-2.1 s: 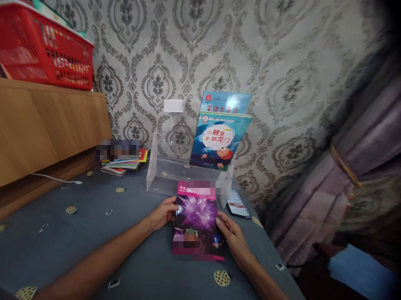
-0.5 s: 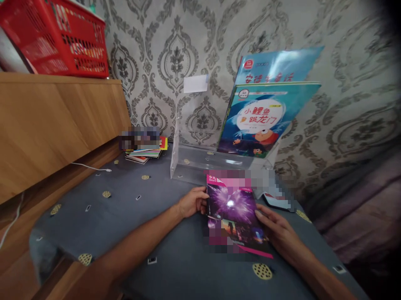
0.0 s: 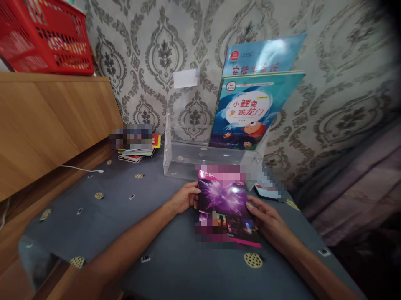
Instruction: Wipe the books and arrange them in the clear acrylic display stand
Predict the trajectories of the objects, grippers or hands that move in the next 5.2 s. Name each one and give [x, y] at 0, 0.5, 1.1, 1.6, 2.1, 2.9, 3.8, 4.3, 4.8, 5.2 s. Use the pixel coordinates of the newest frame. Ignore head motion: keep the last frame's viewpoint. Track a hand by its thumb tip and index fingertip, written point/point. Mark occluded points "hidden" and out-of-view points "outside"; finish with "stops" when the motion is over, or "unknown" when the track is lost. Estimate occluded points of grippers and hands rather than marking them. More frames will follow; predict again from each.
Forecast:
magenta book with purple starburst cover: [224, 204] [225, 202] [234, 175] [242, 152] [249, 116] [242, 139] [240, 143] [241, 141] [241, 143] [245, 145]
left hand: [202, 193]/[206, 189] [202, 191]/[208, 187] [213, 167]/[212, 166] [223, 146]/[221, 144] [222, 123]/[230, 117] [220, 142]/[227, 135] [219, 147]/[219, 144] [217, 144]/[217, 142] stops
right hand: [244, 203]/[237, 198] [247, 201]/[238, 198] [254, 175]/[243, 172] [264, 152]/[254, 152] [278, 119]/[267, 114] [264, 144]/[256, 143] [266, 146]/[262, 142] [265, 146]/[267, 143] [267, 144]/[273, 139] [263, 146]/[271, 141]

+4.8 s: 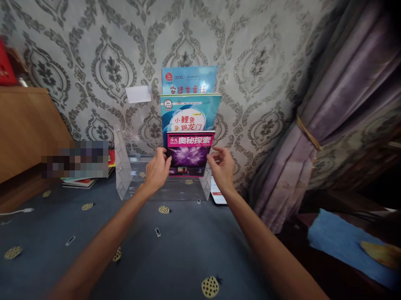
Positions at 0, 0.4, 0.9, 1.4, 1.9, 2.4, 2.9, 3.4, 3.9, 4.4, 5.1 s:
dark blue book with black back cover: [77, 160] [77, 160] [77, 160] [75, 158] [66, 166] [66, 197] [67, 217] [75, 236] [129, 255] [175, 276] [180, 287]
left hand: [169, 157]/[167, 152] [168, 160]/[166, 153] [128, 161]/[129, 154] [83, 165]/[79, 159] [62, 181]/[71, 170] [53, 217]/[68, 199] [53, 236]/[76, 217] [55, 264]/[85, 236] [104, 295]/[131, 257] outside/[172, 284] [146, 290]/[169, 287]
right hand: [208, 154]/[213, 149] [205, 157]/[211, 151] [203, 165]/[213, 156] [199, 187]/[206, 174] [195, 205]/[195, 195] [192, 209]/[191, 202] [189, 211]/[189, 207] [186, 215]/[184, 214] [173, 239]/[165, 230] [168, 252]/[159, 238] [180, 256]/[175, 233]

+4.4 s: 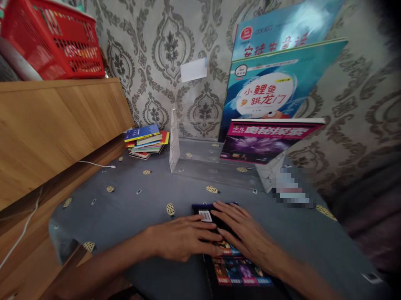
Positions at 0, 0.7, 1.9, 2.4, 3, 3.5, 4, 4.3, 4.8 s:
dark blue book with black back cover: [231, 248] [236, 259] [284, 245] [249, 239] [245, 236] [242, 235] [246, 241] [250, 244] [246, 240]
left hand: [197, 253]/[225, 254] [200, 247]/[223, 255] [220, 212]/[233, 210] [214, 225]/[227, 223] [224, 231]/[225, 219] [224, 231]/[224, 218] [221, 226]/[226, 215] [219, 226]/[223, 216] [221, 226]/[226, 215]
right hand: [220, 228]/[209, 213] [233, 235]/[226, 214] [341, 240]/[270, 226] [253, 235]/[239, 224] [250, 209]/[236, 195] [260, 207]/[248, 195] [232, 223]/[230, 200] [208, 257]/[212, 210] [242, 235]/[244, 207]

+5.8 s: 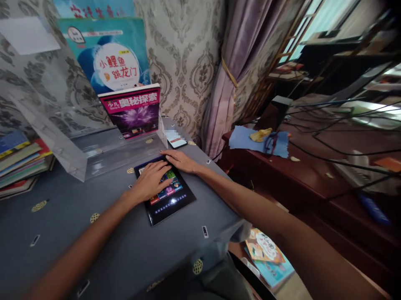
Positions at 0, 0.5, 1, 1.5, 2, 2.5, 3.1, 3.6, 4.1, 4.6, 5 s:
dark blue book with black back cover: [162, 187] [169, 199] [166, 186] [169, 191] [167, 192] [167, 186] [167, 190] [167, 190] [165, 189] [169, 191] [169, 190]
left hand: [171, 179]/[171, 169] [191, 223]/[196, 197] [200, 215]/[189, 179] [153, 177]/[154, 169] [168, 168]/[172, 160] [180, 201]/[194, 197] [153, 187]/[159, 180] [151, 192]/[155, 180] [152, 188]/[156, 178] [151, 187]/[156, 178] [158, 196]/[164, 186]
right hand: [165, 157]/[158, 154] [165, 162]/[158, 158] [171, 149]/[164, 149] [172, 152]/[166, 153] [172, 151]/[166, 148] [172, 155]/[166, 150] [164, 166]/[157, 163] [145, 218]/[134, 196] [172, 192]/[164, 178] [165, 169]/[159, 162] [165, 169]/[159, 162]

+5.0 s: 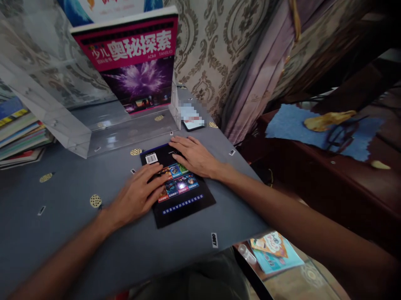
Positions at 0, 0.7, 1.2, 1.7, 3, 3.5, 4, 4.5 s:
dark blue book with black back cover: [175, 182] [174, 179] [173, 182] [174, 182] [178, 192] [179, 196] [180, 200] [162, 170]
left hand: [161, 187]/[170, 177] [171, 250]/[184, 194] [170, 233]/[180, 199] [169, 239]/[180, 200] [155, 241]/[176, 211] [149, 262]/[176, 220] [146, 255]/[168, 221] [107, 139]/[127, 132]
right hand: [174, 155]/[167, 145] [188, 165]/[178, 158] [204, 209]/[193, 188] [203, 210]/[195, 193] [204, 177]/[185, 170] [201, 172]/[185, 166] [203, 177]/[186, 172] [197, 193]/[192, 195]

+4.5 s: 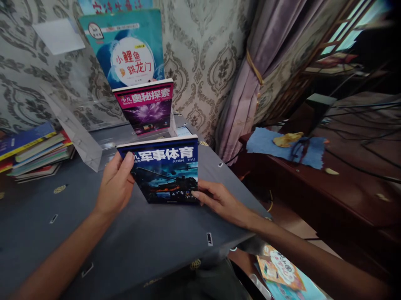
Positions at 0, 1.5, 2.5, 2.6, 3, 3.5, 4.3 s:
dark blue book with black back cover: [165, 172] [174, 187] [174, 187] [174, 186] [173, 187] [175, 182] [172, 183]
left hand: [134, 149]/[143, 145] [151, 175]/[154, 170] [169, 178]/[175, 173] [175, 175]/[181, 169] [180, 165]/[184, 161] [197, 199]/[204, 193] [197, 214]/[202, 208]
right hand: [191, 192]/[188, 197] [161, 177]/[151, 169] [182, 154]/[173, 153] [182, 153]/[173, 152] [182, 151]/[174, 148] stops

